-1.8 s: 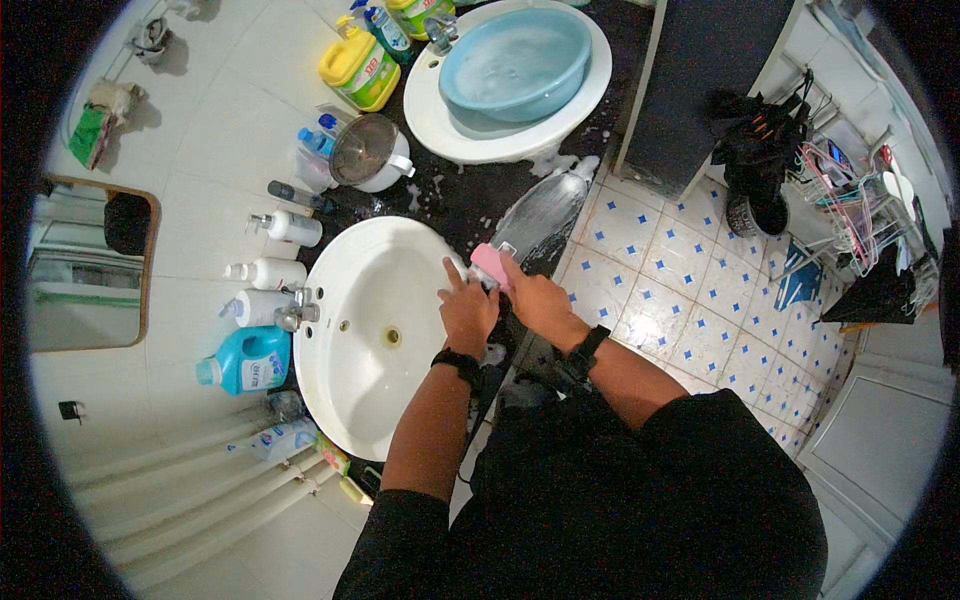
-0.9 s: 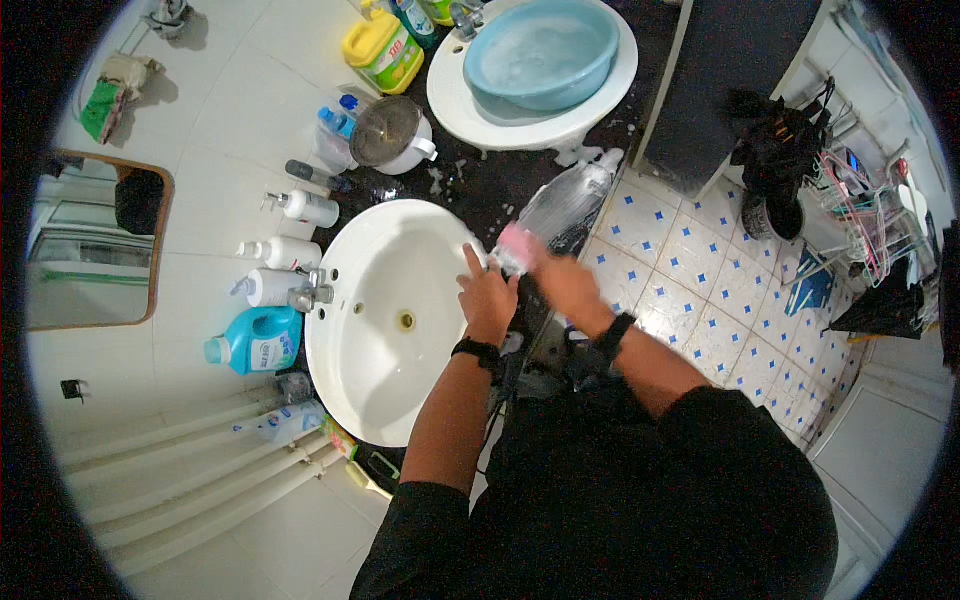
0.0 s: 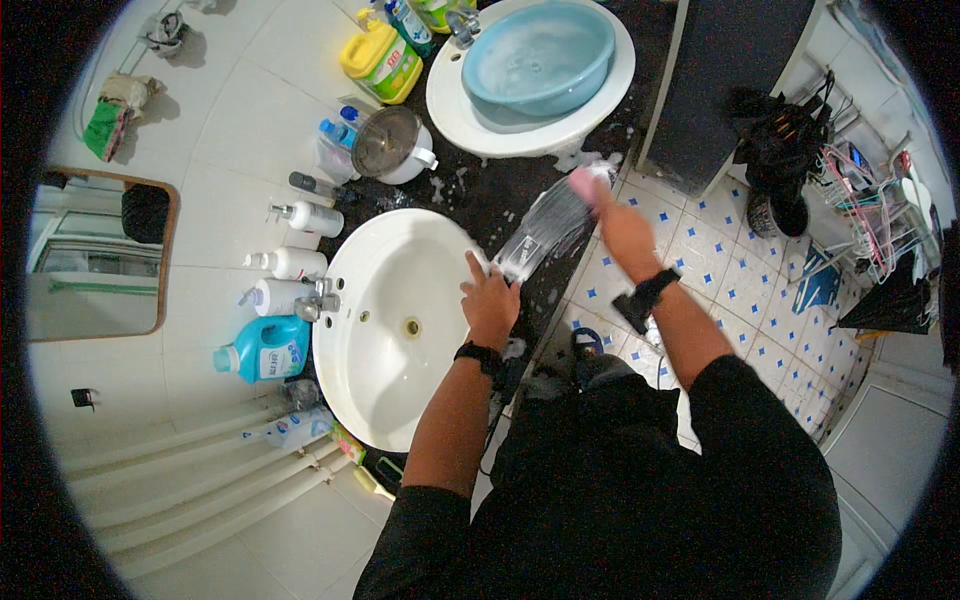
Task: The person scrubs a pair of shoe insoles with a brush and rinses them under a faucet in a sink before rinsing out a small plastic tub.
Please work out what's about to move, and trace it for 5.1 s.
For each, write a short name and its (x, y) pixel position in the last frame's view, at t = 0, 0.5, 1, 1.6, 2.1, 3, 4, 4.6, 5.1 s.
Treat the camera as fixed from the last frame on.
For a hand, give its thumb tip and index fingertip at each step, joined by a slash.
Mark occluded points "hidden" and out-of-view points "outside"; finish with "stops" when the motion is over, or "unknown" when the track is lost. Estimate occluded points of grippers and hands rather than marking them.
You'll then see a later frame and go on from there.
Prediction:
pink scrub brush: (590, 189) (567, 201) (584, 178) (544, 217) (554, 215) (601, 174) (593, 184) (517, 259) (525, 248)
right hand: (604, 212)/(602, 181) (584, 223)/(581, 196) (591, 202)/(596, 176) (564, 240)/(562, 209) (570, 243)/(570, 209) (614, 196)/(613, 170) (599, 199)/(602, 172) (537, 278)/(540, 264) (545, 267)/(540, 234)

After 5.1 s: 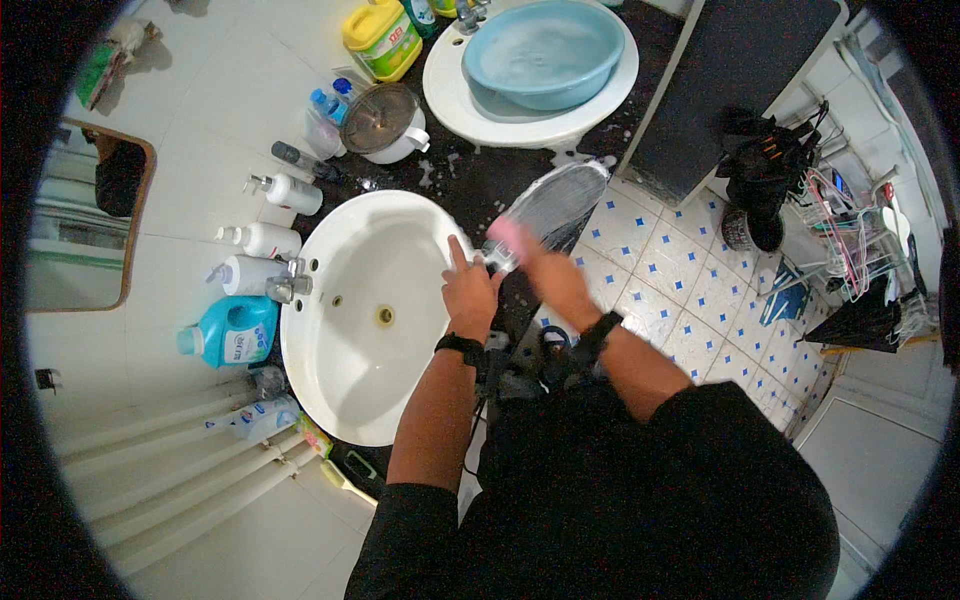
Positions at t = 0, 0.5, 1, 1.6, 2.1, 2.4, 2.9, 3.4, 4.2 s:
pink scrub brush: (513, 240) (515, 242) (506, 245) (546, 208) (586, 190) (583, 200) (580, 183) (560, 197) (572, 177)
left hand: (499, 274)/(476, 257) (501, 272)/(479, 260) (498, 275)/(476, 267) (514, 257)/(497, 224) (535, 250)/(509, 227) stops
right hand: (532, 261)/(530, 227) (528, 262)/(530, 232) (524, 267)/(525, 232) (557, 236)/(560, 200) (595, 212)/(596, 180) (590, 221)/(594, 188) (588, 204)/(591, 174) (570, 219)/(576, 190) (582, 199)/(588, 182)

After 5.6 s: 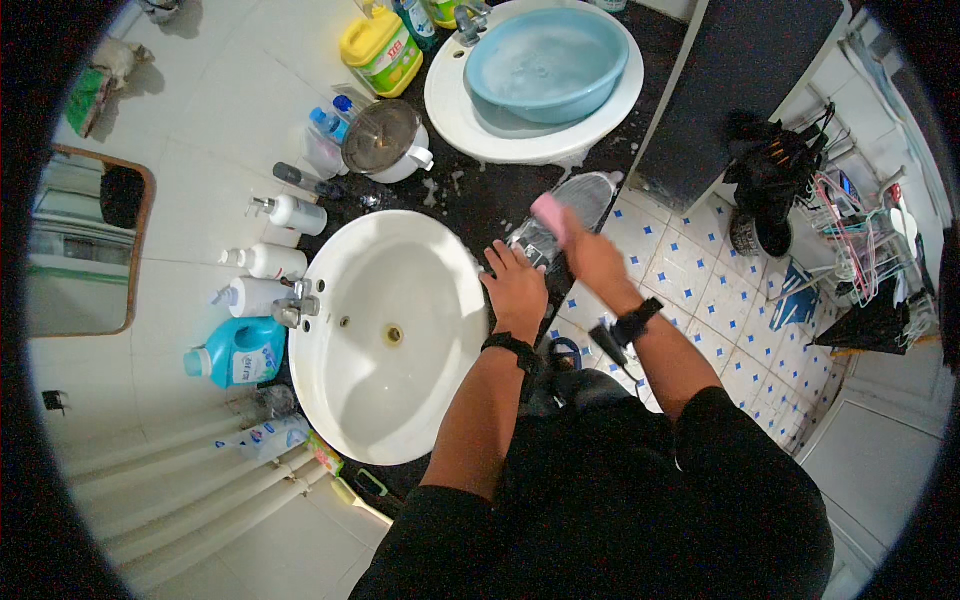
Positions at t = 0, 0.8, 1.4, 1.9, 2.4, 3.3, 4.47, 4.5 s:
pink scrub brush: (555, 219) (576, 215) (520, 269) (516, 277) (576, 237) (560, 174) (571, 231) (570, 231)
gray and teal shoe insole: (558, 222) (553, 229) (559, 226) (554, 227) (555, 227) (512, 199) (515, 267) (514, 267)
left hand: (538, 268)/(512, 245) (525, 292)/(501, 265) (526, 291)/(499, 263) (523, 294)/(497, 273) (526, 294)/(501, 270) (491, 234)/(481, 223) (538, 279)/(524, 249) (538, 279)/(524, 249)
right hand: (567, 241)/(572, 210) (585, 237)/(590, 209) (541, 289)/(542, 254) (531, 299)/(531, 261) (580, 261)/(593, 228) (530, 171)/(537, 160) (591, 262)/(585, 225) (590, 261)/(585, 224)

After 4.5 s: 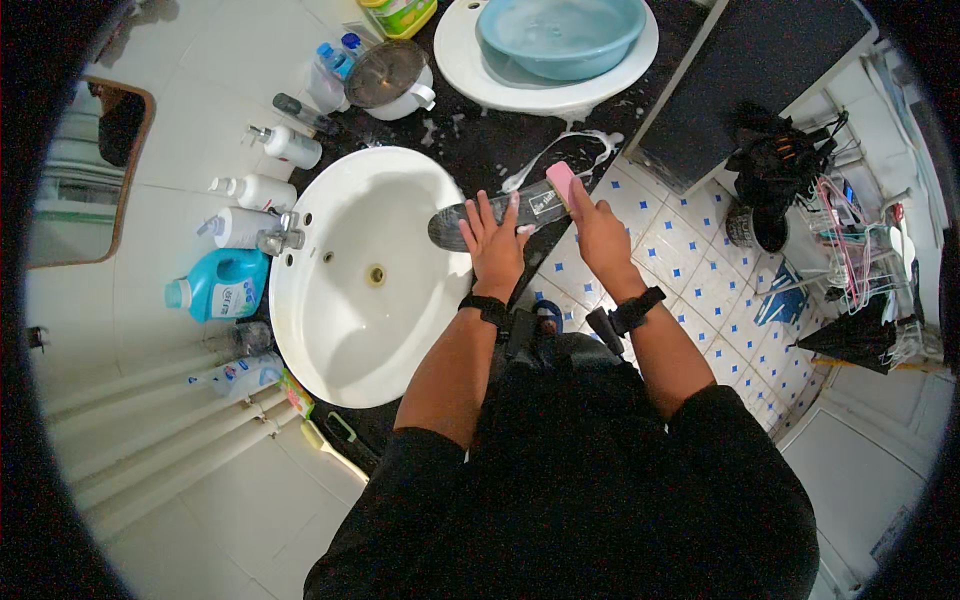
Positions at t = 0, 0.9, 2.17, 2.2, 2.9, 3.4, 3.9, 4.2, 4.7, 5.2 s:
pink scrub brush: (564, 186) (542, 197) (562, 182) (552, 188) (584, 189) (578, 176) (564, 175) (572, 191) (570, 177) (561, 175)
left hand: (527, 230)/(516, 199) (523, 233)/(511, 197) (522, 230)/(508, 196) (522, 230)/(508, 196) (527, 229)/(509, 192) (531, 228)/(512, 192) (504, 236)/(486, 205) unknown
right hand: (581, 218)/(579, 180) (555, 224)/(553, 192) (568, 213)/(571, 183) (561, 217)/(564, 184) (590, 213)/(590, 180) (583, 199)/(585, 172) (567, 202)/(572, 173) (578, 217)/(581, 184) (575, 202)/(582, 173) (567, 202)/(572, 172)

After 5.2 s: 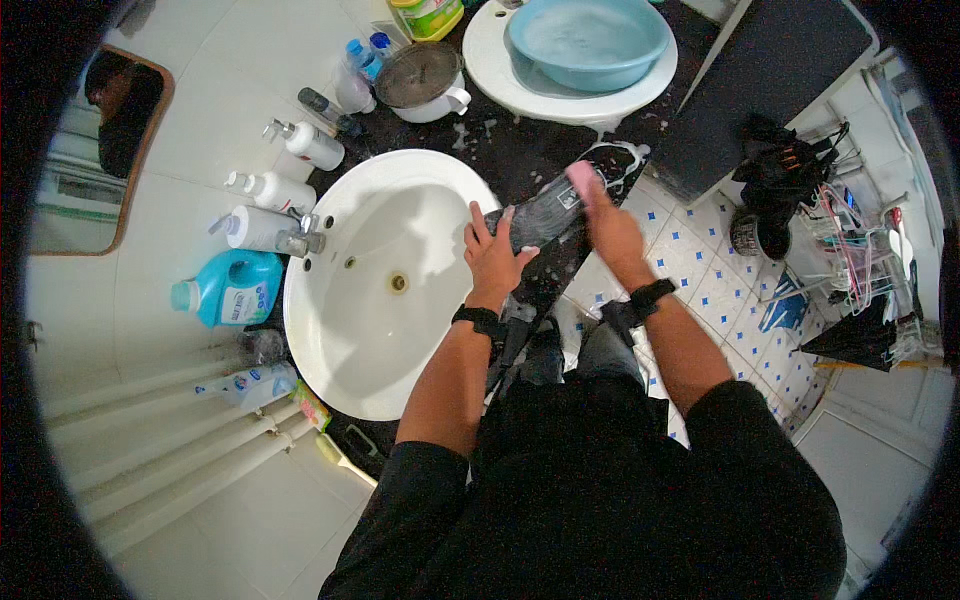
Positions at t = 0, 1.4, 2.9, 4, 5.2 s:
pink scrub brush: (586, 184) (530, 219) (597, 195) (579, 179) (594, 185)
left hand: (531, 253)/(510, 211) (534, 250)/(487, 204) (533, 248)/(493, 200) (533, 241)/(515, 206) (538, 233)/(522, 203)
right hand: (592, 210)/(597, 181) (544, 244)/(543, 211) (604, 222)/(607, 192) (591, 201)/(589, 171) (598, 216)/(593, 189)

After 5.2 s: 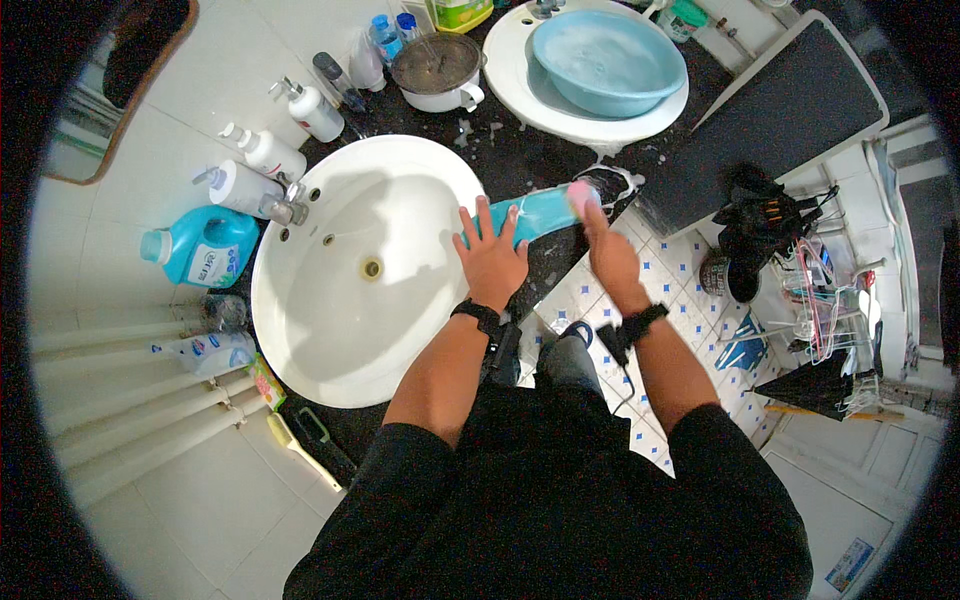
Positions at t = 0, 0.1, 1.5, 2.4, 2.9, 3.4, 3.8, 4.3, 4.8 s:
pink scrub brush: (585, 204) (584, 190) (507, 223) (520, 222) (532, 222) (553, 194) (555, 188) (588, 164) (615, 63)
gray and teal shoe insole: (530, 216) (530, 211) (549, 204) (542, 203) stops
left hand: (522, 241)/(513, 209) (524, 241)/(515, 209) (500, 248)/(491, 218) (496, 248)/(487, 209) (498, 249)/(489, 209) (502, 247)/(487, 206) (502, 247)/(486, 206) (502, 248)/(486, 207) (499, 253)/(494, 214)
right hand: (584, 234)/(583, 207) (589, 216)/(590, 192) (514, 255)/(513, 222) (530, 252)/(533, 221) (544, 249)/(544, 222) (557, 218)/(560, 193) (562, 211)/(564, 187) (590, 183)/(595, 159) (625, 78)/(622, 71)

